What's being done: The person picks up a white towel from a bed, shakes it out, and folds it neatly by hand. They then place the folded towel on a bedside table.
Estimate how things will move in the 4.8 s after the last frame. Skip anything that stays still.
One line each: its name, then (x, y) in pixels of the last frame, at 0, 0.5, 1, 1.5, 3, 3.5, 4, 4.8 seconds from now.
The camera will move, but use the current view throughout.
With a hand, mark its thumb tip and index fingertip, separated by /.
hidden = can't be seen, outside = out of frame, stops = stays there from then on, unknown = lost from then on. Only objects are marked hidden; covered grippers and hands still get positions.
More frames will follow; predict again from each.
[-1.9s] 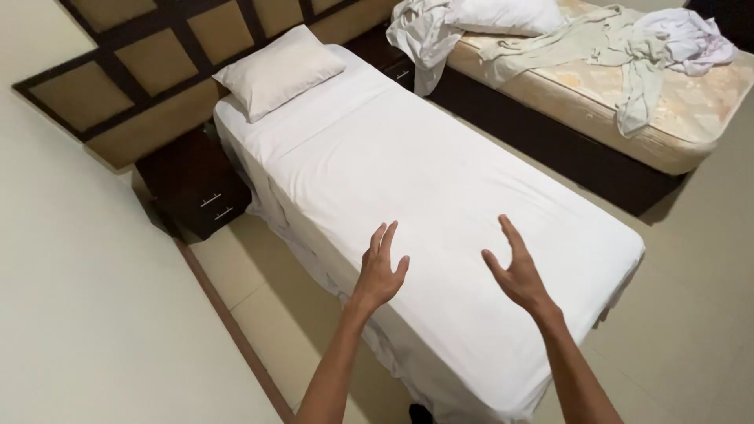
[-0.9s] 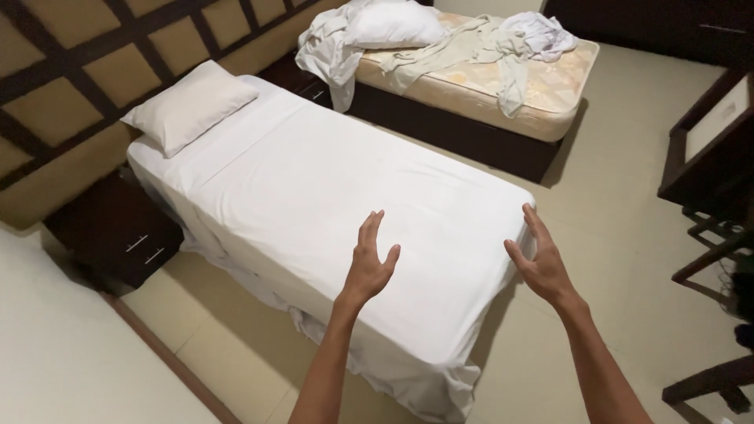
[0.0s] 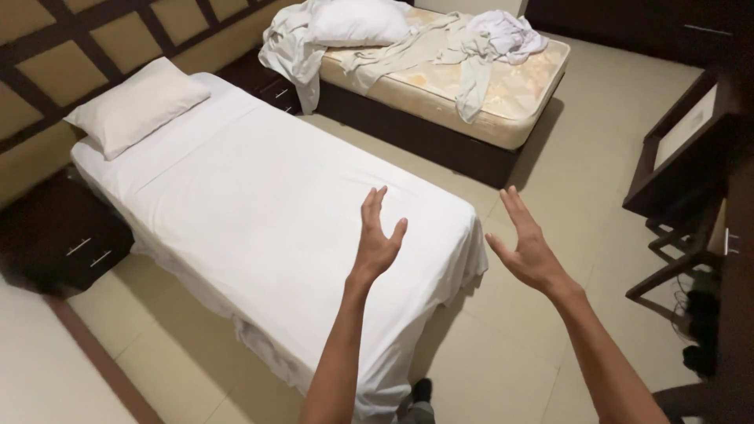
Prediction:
left hand: (405, 222)/(384, 187) (447, 168)/(429, 141) (508, 118)/(490, 95) (517, 79)/(501, 58) outside outside outside (460, 3)/outside
right hand: (487, 237)/(503, 191) (519, 154)/(531, 118) (589, 91)/(596, 63) (596, 56)/(602, 33) outside outside outside (490, 10)/outside

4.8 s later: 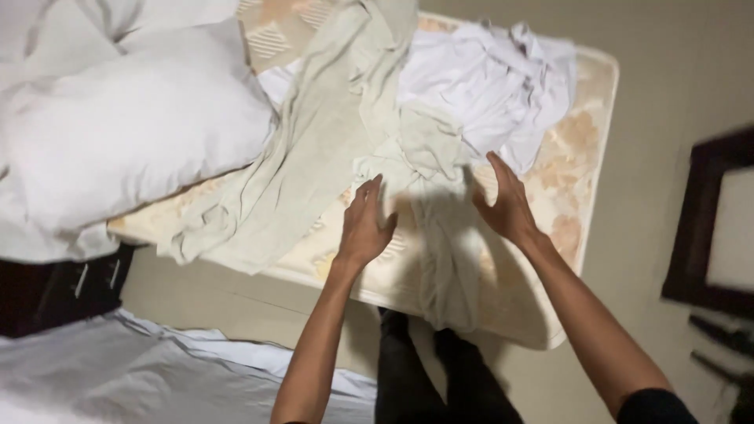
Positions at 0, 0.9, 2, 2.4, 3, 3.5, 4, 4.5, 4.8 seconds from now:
white towel: (431, 188) (431, 182) (427, 213) (398, 239) (281, 336) (178, 364) (96, 284) (77, 223) (104, 215)
left hand: (395, 216)/(378, 175) (422, 161)/(438, 134) (393, 223)/(384, 209) (349, 244)/(333, 214) (285, 340)/(225, 275) (190, 344)/(134, 302) (22, 248)/outside (24, 188)/outside (81, 202)/outside
right hand: (476, 195)/(490, 153) (428, 198)/(461, 168) (447, 224)/(449, 200) (426, 229)/(419, 201) (291, 297)/(255, 278) (186, 275)/(118, 279) (77, 175)/(32, 146) (46, 88)/(15, 71) (73, 95)/(38, 68)

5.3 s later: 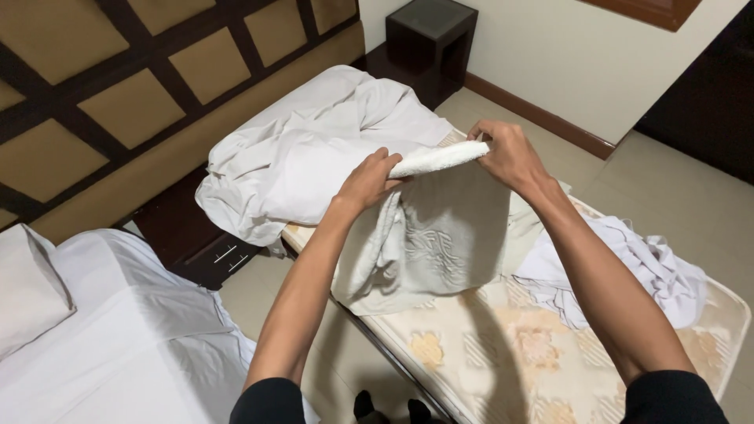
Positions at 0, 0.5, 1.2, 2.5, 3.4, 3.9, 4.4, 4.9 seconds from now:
white towel: (434, 224) (446, 235) (409, 225) (398, 225) (404, 223) (405, 231) (399, 232) (383, 218)
left hand: (406, 183)/(400, 160) (444, 186)/(454, 171) (389, 160)/(393, 148) (360, 165)/(363, 158) (388, 172)/(397, 163) (414, 202)/(410, 167) (411, 182)/(408, 169) (393, 151)/(383, 158)
right hand: (474, 151)/(472, 140) (453, 170)/(461, 153) (443, 214)/(443, 204) (443, 180)/(439, 178) (433, 203)/(437, 195) (424, 169)/(412, 161) (416, 201)/(419, 184) (415, 240)/(421, 212)

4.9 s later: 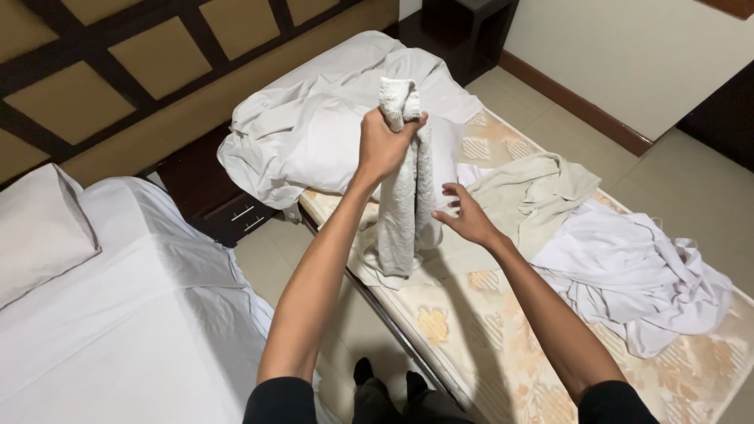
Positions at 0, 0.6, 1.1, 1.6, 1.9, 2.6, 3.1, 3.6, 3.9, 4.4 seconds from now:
white towel: (406, 186) (365, 186) (287, 215) (219, 242) (181, 247) (130, 266) (100, 289) (48, 318) (70, 300) (146, 262)
left hand: (425, 117)/(413, 124) (356, 111)/(352, 113) (152, 144)/(150, 149) (60, 196)/(50, 188) outside outside outside outside outside (70, 211)/(69, 211)
right hand: (433, 214)/(443, 187) (393, 216)/(394, 205) (367, 184)/(365, 177) (251, 165)/(258, 163) (195, 162)/(202, 153) (108, 175)/(118, 166) (45, 194)/(52, 188) (8, 221)/(15, 215) (66, 212)/(77, 206) (132, 173)/(146, 168)

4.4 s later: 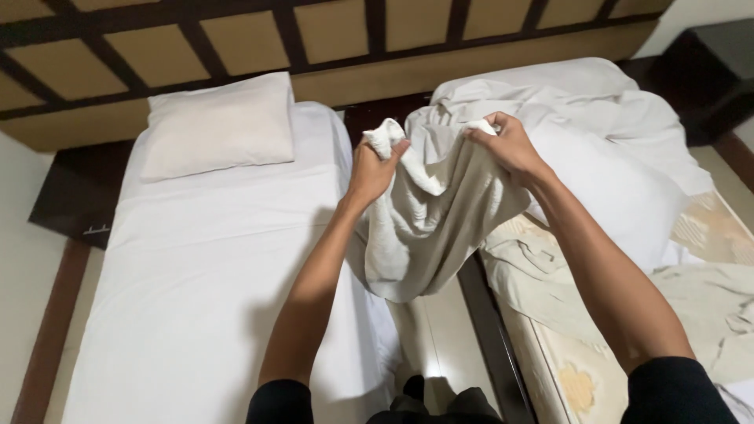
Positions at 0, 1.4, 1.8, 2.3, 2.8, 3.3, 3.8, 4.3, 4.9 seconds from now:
white towel: (431, 212) (490, 212) (507, 222) (516, 223) (515, 223) (513, 222) (509, 222) (496, 207) (478, 201)
left hand: (406, 143)/(395, 141) (495, 127)/(489, 134) (534, 149)/(531, 143) (521, 152)/(524, 143) (523, 151)/(524, 141) (523, 146)/(524, 136) (522, 151)/(522, 144) (509, 134)/(508, 129) (464, 127)/(468, 125)
right hand: (468, 131)/(475, 131) (570, 151)/(563, 163) (543, 147)/(536, 149) (540, 152)/(540, 155) (544, 146)/(539, 153) (545, 139)/(536, 146) (538, 151)/(532, 160) (520, 201)/(522, 199) (536, 200)/(526, 202)

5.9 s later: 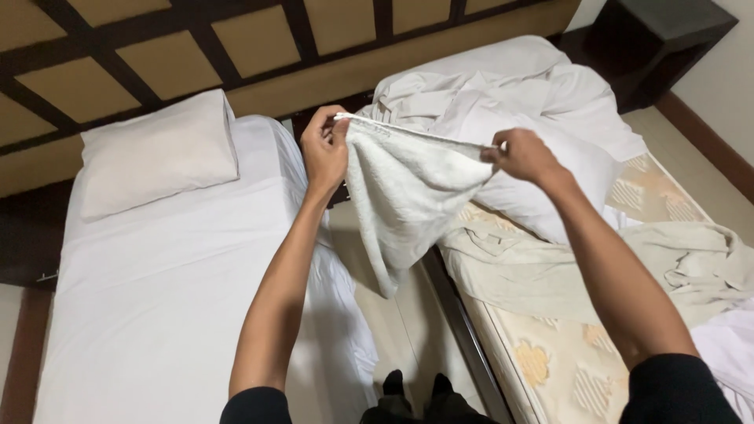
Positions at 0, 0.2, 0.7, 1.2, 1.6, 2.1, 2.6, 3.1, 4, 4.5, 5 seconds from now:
white towel: (406, 191) (409, 180) (404, 194) (399, 203) (385, 206) (372, 202) (384, 200) (399, 199) (393, 196) (395, 198) (396, 202)
left hand: (346, 117)/(347, 114) (329, 107)/(328, 103) (317, 123)/(316, 118) (309, 133)/(310, 130) (293, 131)/(295, 132) (300, 128)/(300, 126) (288, 134)/(285, 131) (304, 135)/(303, 133) (299, 140)/(297, 136) (305, 140)/(305, 137) (306, 138)/(305, 141)
right hand: (484, 156)/(495, 154) (498, 112)/(501, 118) (500, 139)/(502, 142) (482, 131)/(486, 141) (470, 151)/(459, 159) (466, 185)/(468, 179) (468, 130)/(469, 138) (490, 123)/(496, 122) (486, 120)/(491, 122) (491, 124)/(496, 125) (490, 131)/(493, 133)

